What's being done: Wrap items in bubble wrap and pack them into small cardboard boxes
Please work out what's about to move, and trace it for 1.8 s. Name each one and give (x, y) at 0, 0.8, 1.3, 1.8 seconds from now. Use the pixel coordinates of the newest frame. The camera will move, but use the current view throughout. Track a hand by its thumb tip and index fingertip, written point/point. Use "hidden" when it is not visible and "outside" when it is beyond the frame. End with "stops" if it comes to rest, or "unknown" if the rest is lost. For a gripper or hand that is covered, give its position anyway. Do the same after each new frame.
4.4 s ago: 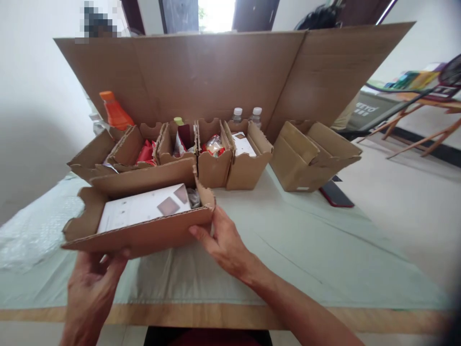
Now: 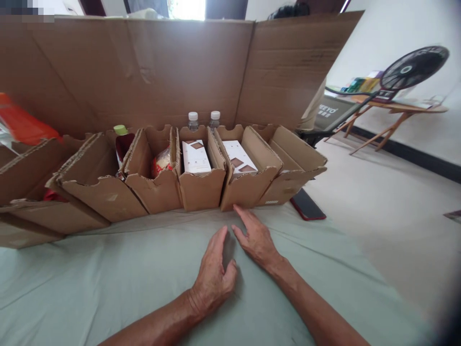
cardboard box holding a white carton: (200, 170) (200, 170) (193, 170) (266, 285)
left hand: (230, 263)/(226, 229) (230, 330)/(245, 289) unknown
right hand: (236, 224)/(229, 205) (235, 229)/(227, 226) (198, 180)/(195, 181) outside

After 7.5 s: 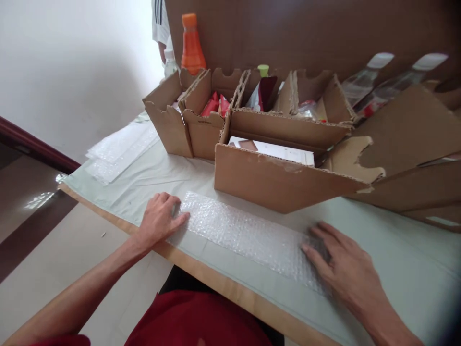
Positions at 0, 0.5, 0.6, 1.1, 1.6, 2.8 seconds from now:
bubble wrap strip: (249, 235) (198, 239) (196, 226) (186, 213) (189, 205) (193, 216)
left hand: (185, 211)/(180, 208) (168, 166)/(173, 162) (182, 161)/(186, 154) (149, 283)/(162, 236) (170, 234)/(175, 215) (179, 241)/(185, 233)
right hand: (307, 242)/(308, 232) (230, 286)/(233, 249) (214, 281)/(212, 247) (209, 274)/(198, 252) (202, 262)/(191, 246) (208, 242)/(201, 238)

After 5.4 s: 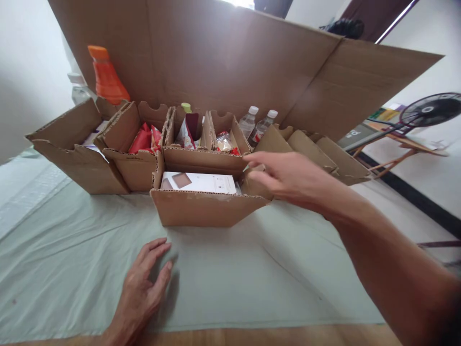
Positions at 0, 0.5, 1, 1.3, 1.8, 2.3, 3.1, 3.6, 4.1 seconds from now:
cardboard box holding a white carton: (207, 190) (212, 197) (214, 207) (308, 265) (319, 232) (303, 202) (281, 163) stops
cardboard box holding a red and clear snack bag: (227, 135) (227, 135) (227, 135) (227, 135) (227, 135) (227, 135) (227, 135) (229, 159) (287, 274)
bubble wrap strip: hidden (245, 194) (261, 205) (319, 263) (299, 252) (271, 219) hidden hidden hidden
left hand: (165, 261)/(169, 248) (190, 228)/(168, 198) (163, 265)/(134, 219) (227, 269)/(211, 227) (284, 292)/(259, 234) (250, 235)/(249, 210) (233, 239)/(237, 216) (210, 303)/(219, 286) (199, 285)/(191, 251)
right hand: (259, 173)/(250, 174) (244, 227)/(243, 209) (256, 258)/(255, 236) (306, 316)/(309, 313) (301, 265)/(298, 259) (286, 234)/(286, 239) (274, 220)/(265, 217) (235, 175)/(234, 179) (385, 335)/(377, 311)

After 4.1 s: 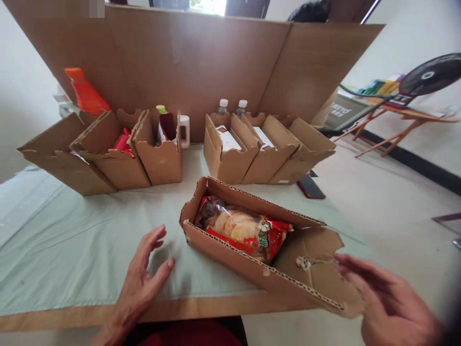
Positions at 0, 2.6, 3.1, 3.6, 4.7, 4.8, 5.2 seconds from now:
cardboard box holding a red and clear snack bag: (259, 245) (236, 179) (236, 179) (236, 179) (230, 176) stops
bubble wrap strip: hidden outside (4, 194) (64, 221) (170, 237) (170, 237) (164, 236)
left hand: (171, 254)/(166, 228) (160, 210)/(157, 194) (13, 205)/(1, 202) (84, 239)/(90, 241) (182, 199)/(178, 183) (161, 210)/(158, 194) (143, 302)/(158, 268)

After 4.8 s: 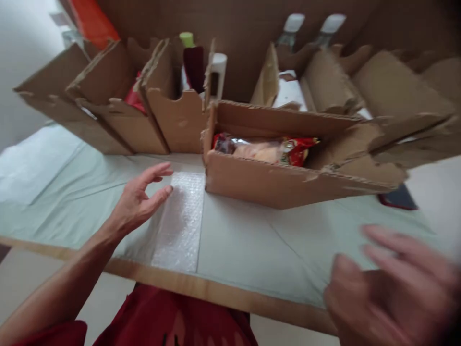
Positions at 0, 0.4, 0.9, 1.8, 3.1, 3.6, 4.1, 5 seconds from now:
cardboard box holding a red and clear snack bag: (285, 159) (285, 159) (285, 159) (285, 159) (285, 159) (269, 162) (273, 151) (267, 194)
bubble wrap strip: (180, 221) (176, 218) (171, 218) (172, 220) (258, 244) (313, 180) (316, 167) (308, 207)
left hand: (174, 190)/(173, 170) (150, 280)/(166, 255) (157, 249)/(165, 232) (160, 231)/(168, 223) (192, 247)/(189, 200) (220, 181)/(240, 181) (211, 191)/(192, 137) (197, 215)/(184, 170)
right hand: (307, 240)/(322, 226) (193, 279)/(176, 265) (187, 240)/(183, 245) (184, 246)/(178, 238) (301, 269)/(283, 255) (318, 136)/(313, 147) outside (288, 245)/(303, 223)

